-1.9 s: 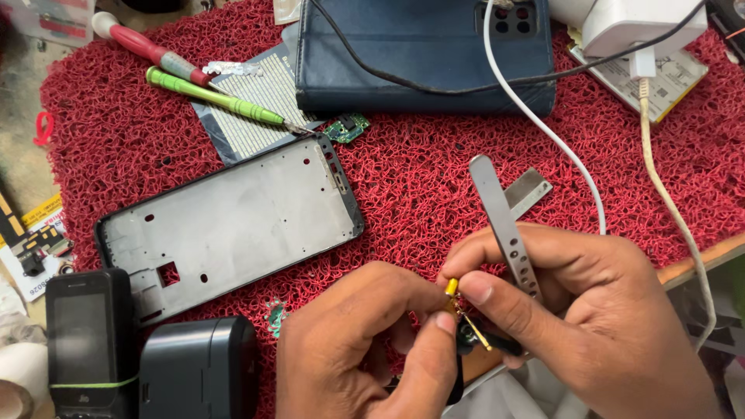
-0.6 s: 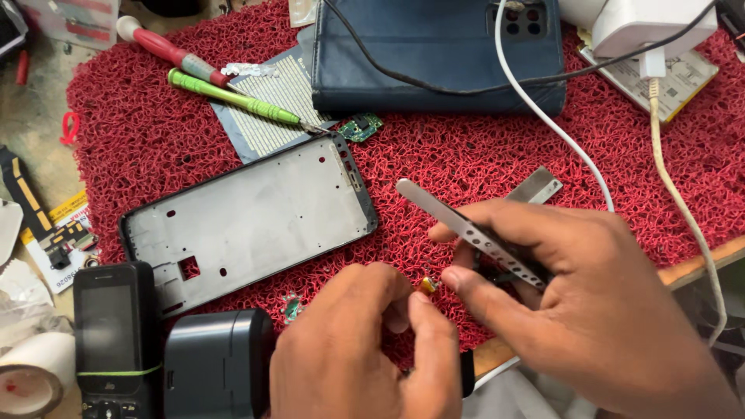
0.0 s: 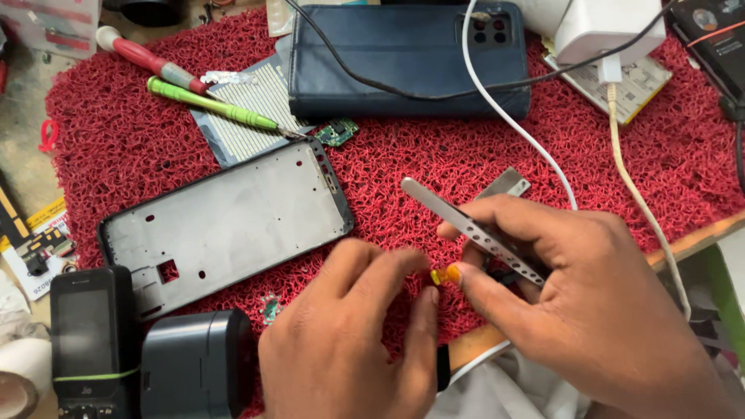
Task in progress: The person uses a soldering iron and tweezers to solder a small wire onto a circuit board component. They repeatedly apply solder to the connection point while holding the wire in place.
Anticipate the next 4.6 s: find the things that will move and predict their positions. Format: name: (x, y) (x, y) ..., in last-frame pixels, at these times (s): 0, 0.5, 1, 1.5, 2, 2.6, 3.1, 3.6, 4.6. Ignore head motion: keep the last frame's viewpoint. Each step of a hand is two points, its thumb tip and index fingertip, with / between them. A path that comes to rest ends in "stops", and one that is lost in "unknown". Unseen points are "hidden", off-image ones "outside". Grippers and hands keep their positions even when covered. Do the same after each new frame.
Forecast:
perforated steel tweezers: (475, 233) (483, 228) (484, 238) (491, 239) (476, 284) (485, 309) (498, 309) (600, 226) (578, 237)
tiny yellow battery: (449, 274) (458, 272) (450, 276) (440, 276) (446, 292) (448, 303) (462, 305) (524, 279) (503, 271)
opened black earbud with circuit board: (501, 271) (505, 264) (500, 272) (502, 278) (487, 296) hidden hidden (501, 292) (494, 298)
strip of amber tape: (439, 276) (444, 271) (446, 275) (436, 277) (436, 297) (427, 308) (432, 312) (413, 324) (280, 258)
left hand: (431, 296)/(420, 263) (456, 289)/(436, 224) (446, 285)/(406, 203) (428, 273)/(374, 212) (426, 294)/(378, 236) (402, 304)/(360, 272) (408, 305)/(364, 286) (393, 303)/(356, 283) (257, 243)/(241, 220)
right hand: (467, 276)/(465, 230) (468, 266)/(460, 220) (459, 278)/(454, 228) (473, 290)/(462, 237) (453, 315)/(449, 263) (458, 310)/(460, 270) (467, 306)/(470, 277) (522, 285)/(512, 266) (515, 289)/(508, 257)

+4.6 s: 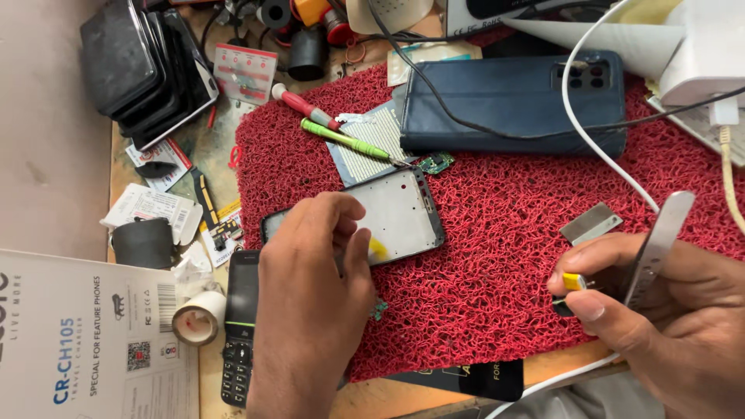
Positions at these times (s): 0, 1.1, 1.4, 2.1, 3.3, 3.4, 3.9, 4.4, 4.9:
perforated steel tweezers: (654, 254) (554, 311) (570, 300) (554, 282) (519, 310) (511, 316) (505, 281) (572, 210) (469, 240)
tiny yellow battery: (574, 282) (496, 308) (489, 304) (494, 304) (465, 306) (462, 302) (456, 298) (450, 294) (447, 300)
opened black earbud with circuit board: (563, 306) (524, 317) (520, 317) (521, 313) (526, 298) (523, 296) (504, 296) (510, 285) (510, 285)
strip of amber tape: (377, 248) (394, 258) stops
left hand: (363, 233)/(353, 215) (499, 317)/(486, 273) (484, 315)/(480, 272) (491, 311)/(495, 285) (460, 312)/(455, 294) (455, 309)/(452, 297) (455, 297)/(451, 281) (450, 306)/(434, 272) (451, 311)/(441, 300)
right hand: (586, 300)/(579, 269) (501, 327)/(510, 298) (514, 339)/(516, 295) (517, 333)/(518, 307) (511, 326)/(507, 258) (515, 327)/(499, 265) (509, 299)/(501, 261) (575, 237)/(559, 199) (491, 258)/(412, 220)

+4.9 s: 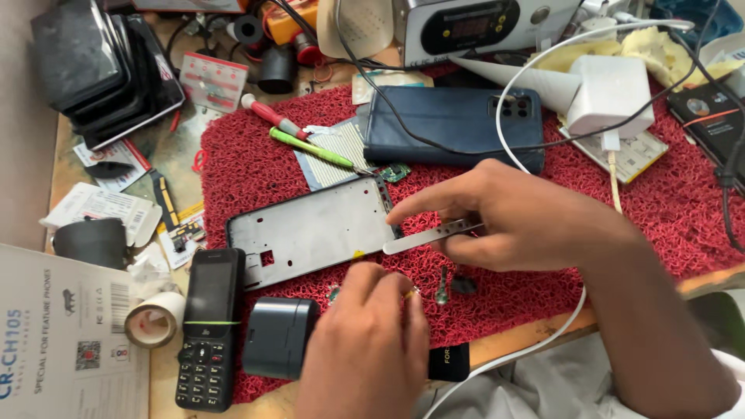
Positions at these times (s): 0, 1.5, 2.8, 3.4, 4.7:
perforated steel tweezers: (433, 235) (475, 248) hidden (306, 236) (259, 262)
tiny yellow battery: (411, 293) (378, 221) stops
opened black earbud with circuit board: (462, 284) (435, 230) stops
grey phone frame with black rim: (312, 232) (316, 236) (328, 235) stops
left hand: (416, 299)/(407, 290) (336, 243)/(338, 215) (332, 337)/(361, 304) (316, 230)/(311, 215) (304, 253)/(300, 229)
right hand: (451, 251)/(384, 217) (461, 247)/(445, 204) (341, 390)/(317, 348) outside (709, 93)/(698, 107)

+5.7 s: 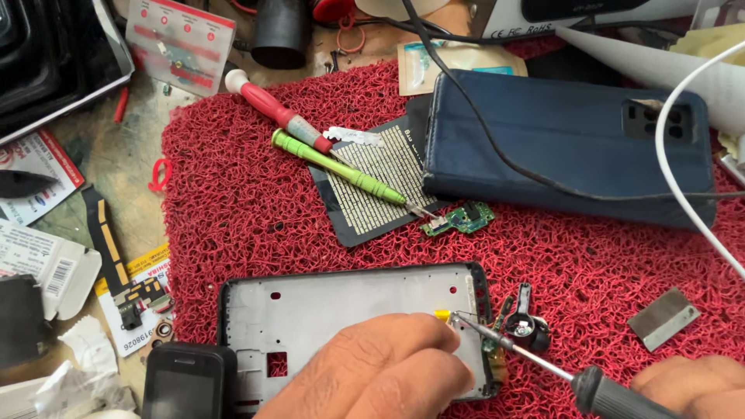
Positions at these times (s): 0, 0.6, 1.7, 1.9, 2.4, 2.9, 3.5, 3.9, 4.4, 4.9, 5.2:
perforated steel tweezers: hidden hidden (418, 394) (416, 390) (411, 388) (404, 389) (407, 385) (409, 384) (405, 382) (408, 378) (412, 379)
soldering iron: (617, 399) (604, 394) (600, 396) (600, 395) (601, 397) (605, 389) (611, 399) (605, 397) (603, 393) (598, 397) (597, 402)
left hand: (424, 406)/(449, 388) (429, 377)/(447, 367) (433, 367)/(434, 346) (433, 369)/(431, 345) (425, 363)/(427, 337) (425, 359)/(423, 335) (424, 357)/(425, 331) (423, 364)/(426, 337) (420, 362)/(422, 340) (421, 345)/(433, 324) (425, 355)/(432, 334)
right hand: (690, 416)/outside (696, 415)/outside (682, 416)/outside (676, 409)/outside outside (668, 418)/outside outside (690, 418)/outside (696, 414)/outside outside outside

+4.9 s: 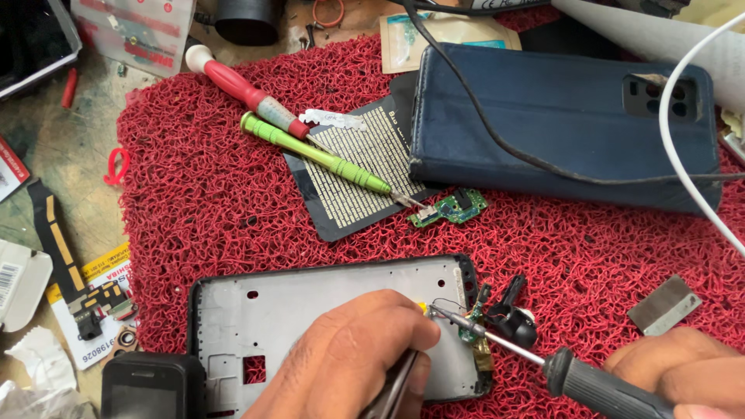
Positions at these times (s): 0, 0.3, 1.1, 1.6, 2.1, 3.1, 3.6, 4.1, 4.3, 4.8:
perforated steel tweezers: (393, 384) (398, 384) (404, 384) (402, 383) (395, 386) (164, 409) (196, 224) (230, 217) stops
tiny yellow battery: (423, 307) (423, 306) (424, 307) (422, 305) (418, 301) (410, 328) stops
soldering iron: (591, 384) (590, 389) (597, 390) (595, 387) (581, 371) (570, 233) (588, 249) (600, 255) (573, 265) (597, 280)
left hand: (410, 342)/(421, 320) (414, 352)/(420, 330) (420, 350)/(427, 320) (410, 353)/(420, 329) (418, 340)/(424, 321) (239, 405)/(244, 363) (237, 243)/(236, 268) (395, 37)/(327, 5) outside outside
right hand: (686, 408)/outside (686, 411)/(686, 415) (694, 413)/outside (699, 412)/outside (673, 388)/outside (623, 252)/(602, 238) (651, 278)/(631, 248) (655, 314)/(644, 276) (622, 288)/(596, 275) (654, 333)/(641, 290)

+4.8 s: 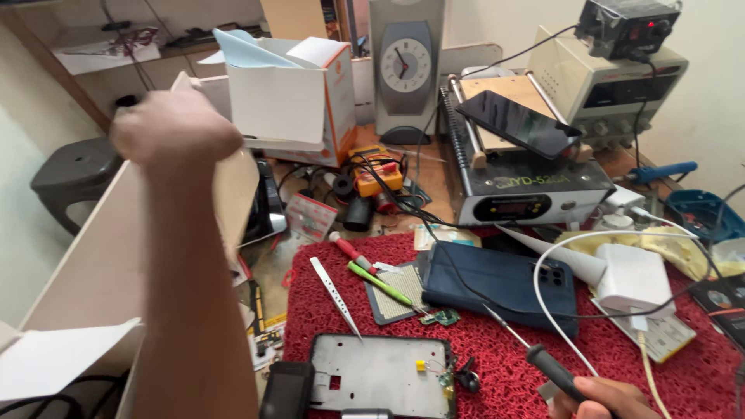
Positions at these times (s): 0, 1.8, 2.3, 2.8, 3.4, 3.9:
soldering iron: (551, 367) (535, 376) (539, 365) (550, 360) (548, 365) (547, 357)
translucent perforated plastic sheet: (233, 192) (247, 258) stops
left hand: (231, 139)/(204, 130) (363, 166)/(369, 168) (357, 179)/(351, 179) (371, 180)/(362, 177) (357, 181)/(339, 179) (341, 168)/(322, 175)
right hand: (588, 406)/(582, 377) (560, 395)/(556, 372) (572, 399)/(568, 375) (587, 388)/(581, 368) (585, 393)/(577, 371) (580, 380)/(577, 367)

